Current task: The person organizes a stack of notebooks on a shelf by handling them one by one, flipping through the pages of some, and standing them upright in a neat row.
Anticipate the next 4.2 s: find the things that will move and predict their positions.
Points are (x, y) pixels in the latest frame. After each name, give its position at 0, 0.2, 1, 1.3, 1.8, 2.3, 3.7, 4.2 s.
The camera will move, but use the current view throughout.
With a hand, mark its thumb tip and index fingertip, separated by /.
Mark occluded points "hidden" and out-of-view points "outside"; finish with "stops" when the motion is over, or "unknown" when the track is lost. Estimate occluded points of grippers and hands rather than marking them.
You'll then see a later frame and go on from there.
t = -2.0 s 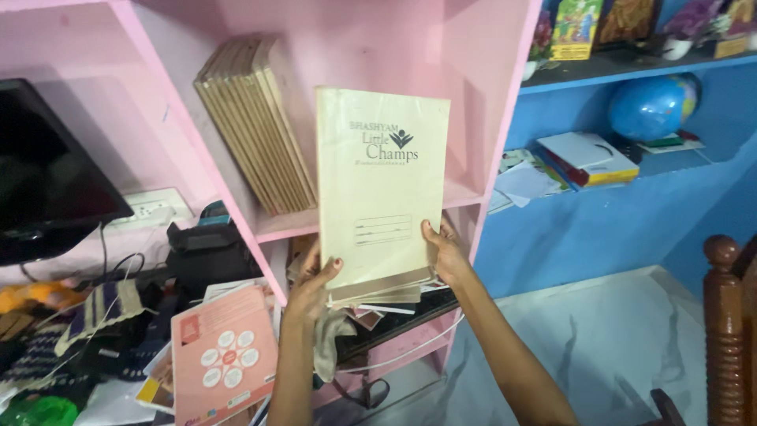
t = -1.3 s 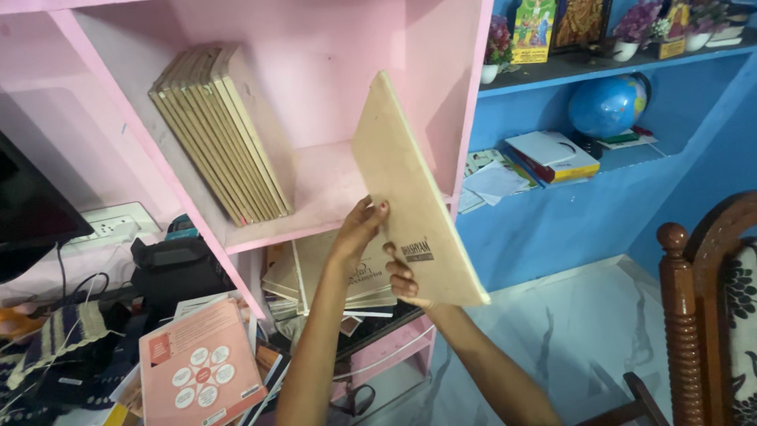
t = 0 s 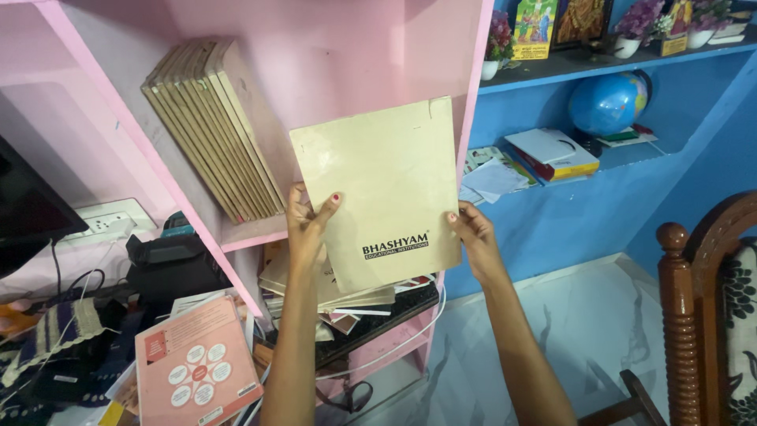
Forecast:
tan Little Champs notebook: (378, 195) (380, 197) (367, 174) (343, 159) (299, 110) (257, 104) (241, 111) (243, 109)
left hand: (338, 198)/(320, 184) (339, 196)/(320, 180) (374, 209)/(371, 198) (332, 191)/(328, 183) (317, 161)/(293, 133) (271, 144)/(245, 118) (295, 200)/(276, 197) (294, 199)/(279, 201)
right hand: (451, 215)/(445, 208) (442, 223)/(444, 205) (402, 249)/(389, 228) (374, 262)/(374, 218) (331, 230)/(335, 189) (282, 217)/(290, 177) (294, 149)/(291, 145) (286, 139)/(281, 149)

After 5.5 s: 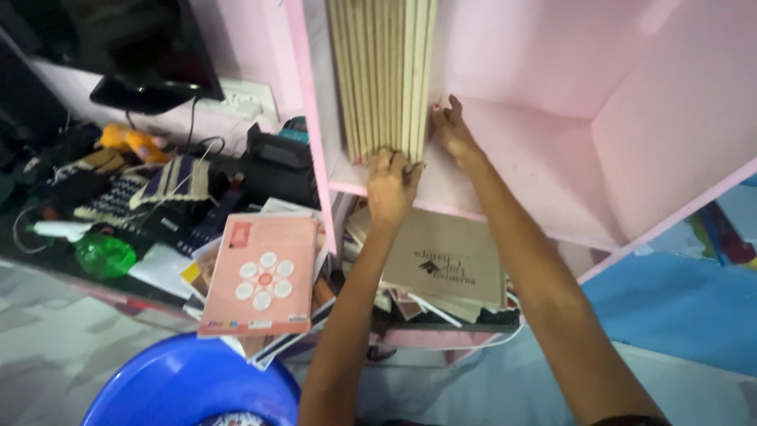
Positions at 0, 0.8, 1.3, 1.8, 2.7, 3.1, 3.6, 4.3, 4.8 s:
tan Little Champs shapes workbook: (447, 258) (447, 258) (441, 259) (394, 286) (266, 348) (302, 338) (302, 303) (236, 324) (313, 317)
left hand: (420, 167)/(405, 168) (387, 267)/(382, 285) (388, 275)/(386, 291) (344, 288)/(314, 249) (266, 350)/(267, 332) (382, 378)/(359, 333) (256, 324)/(240, 311) (211, 328)/(237, 301) (286, 321)/(298, 296)
right hand: (437, 107)/(452, 98) (408, 282)/(417, 263) (402, 311)/(407, 284) (438, 279)/(428, 266) (292, 380)/(298, 298) (340, 294)/(331, 290) (365, 268)/(334, 255) (348, 287)/(318, 266) (341, 316)/(320, 302)

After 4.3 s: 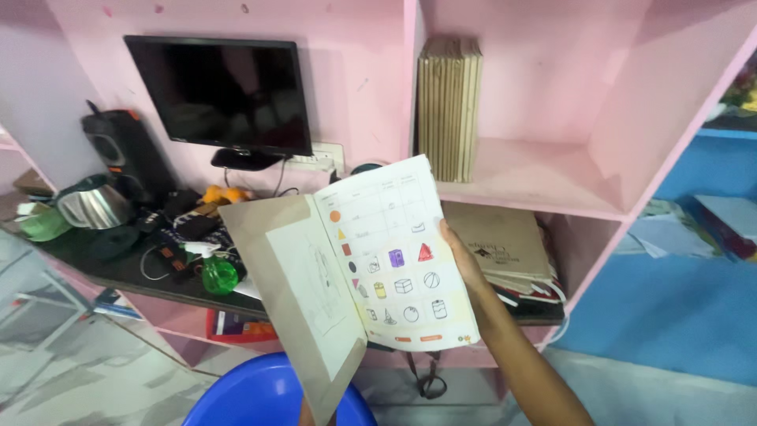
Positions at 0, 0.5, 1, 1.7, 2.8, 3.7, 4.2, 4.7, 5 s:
tan Little Champs shapes workbook: (361, 272) (413, 264) (454, 272) (489, 248) (559, 140) (537, 128) (490, 115) (471, 111) (468, 110)
left hand: (342, 279)/(349, 272) (392, 274)/(390, 269) (433, 300)/(448, 305) (451, 268)/(441, 256) (509, 150)/(498, 147) (488, 184)/(482, 177) (480, 173)/(471, 175) (477, 180)/(468, 174) (470, 177)/(464, 177)
right hand: (444, 224)/(416, 224) (446, 233)/(423, 243) (502, 241)/(481, 267) (567, 269)/(548, 269) (591, 163)/(602, 154) (543, 168)/(552, 163) (500, 148)/(503, 138) (470, 132)/(467, 130) (467, 125)/(459, 131)

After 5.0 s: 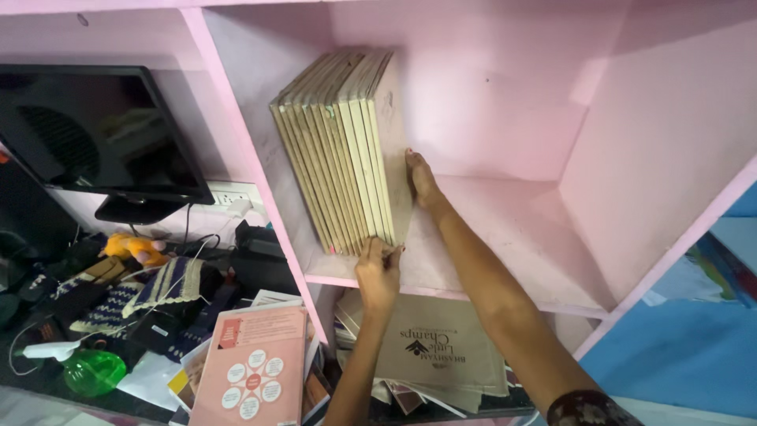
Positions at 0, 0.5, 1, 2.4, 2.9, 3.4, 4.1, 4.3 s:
tan Little Champs shapes workbook: (390, 151) (391, 148) (390, 149) (390, 172) stops
tan Little Champs computer book: (440, 343) (440, 343) (440, 343) (440, 343) (440, 343) (423, 347) outside outside
left hand: (399, 248)/(387, 252) (395, 246)/(387, 249) (404, 250)/(390, 252) (409, 305)/(404, 279) (405, 367)/(385, 336) (409, 396)/(390, 352) outside/(495, 352) outside/(538, 416)
right hand: (410, 152)/(404, 156) (414, 145)/(400, 153) (418, 149)/(414, 152) (521, 314)/(528, 291) (482, 397)/(493, 381) (464, 372)/(483, 361) outside/(619, 422) outside/(704, 420)

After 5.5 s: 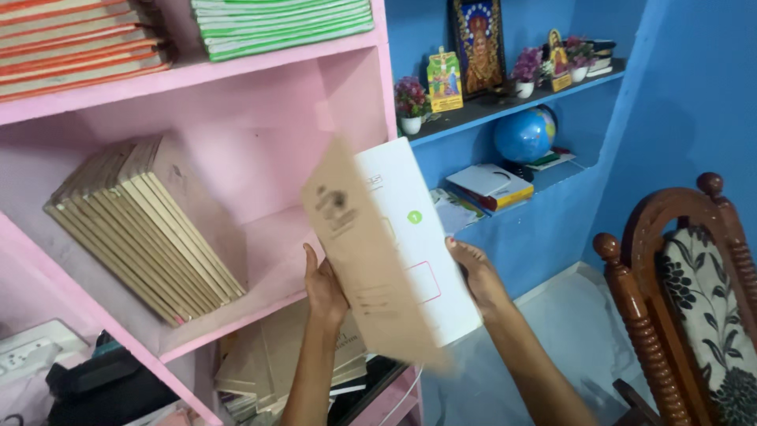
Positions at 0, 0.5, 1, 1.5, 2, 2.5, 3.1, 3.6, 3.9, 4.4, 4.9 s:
tan Little Champs computer book: (388, 254) (319, 293) (342, 289) (337, 294) (367, 262) (303, 232) (222, 193) (191, 204) (189, 213) stops
left hand: (305, 245)/(347, 237) (314, 286)/(346, 279) (325, 285)/(348, 278) (335, 282)/(349, 275) (317, 269)/(314, 258) (278, 266)/(274, 260) (242, 242)/(218, 222) (213, 240)/(195, 225) (221, 259)/(211, 262) (231, 276)/(220, 286) (239, 281)/(222, 291)
right hand: (451, 242)/(440, 251) (440, 245)/(425, 250) (420, 261)/(404, 269) (421, 267)/(407, 273) (438, 250)/(423, 254) (380, 286)/(393, 251) (262, 302)/(255, 255) (226, 284)/(231, 240) (241, 306)/(225, 240) (239, 300)/(225, 236) (247, 232)/(251, 224)

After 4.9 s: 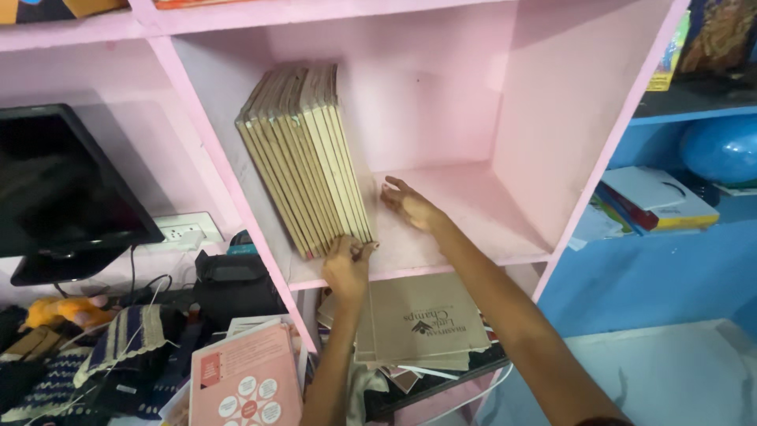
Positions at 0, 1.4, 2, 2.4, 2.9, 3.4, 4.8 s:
tan Little Champs notebook: (423, 316) (423, 316) (423, 316) (423, 316) (423, 316) (423, 316) (603, 373)
left hand: (375, 245)/(358, 250) (374, 243)/(356, 251) (373, 245)/(359, 248) (375, 245)/(360, 251) (372, 256)/(364, 255) (390, 329)/(379, 324) (532, 336)/(527, 320)
right hand: (385, 191)/(386, 181) (367, 157)/(365, 165) (365, 156)/(358, 165) (377, 169)/(383, 166) (424, 272)/(419, 254) (471, 327)/(474, 314) (669, 297)/(598, 299)

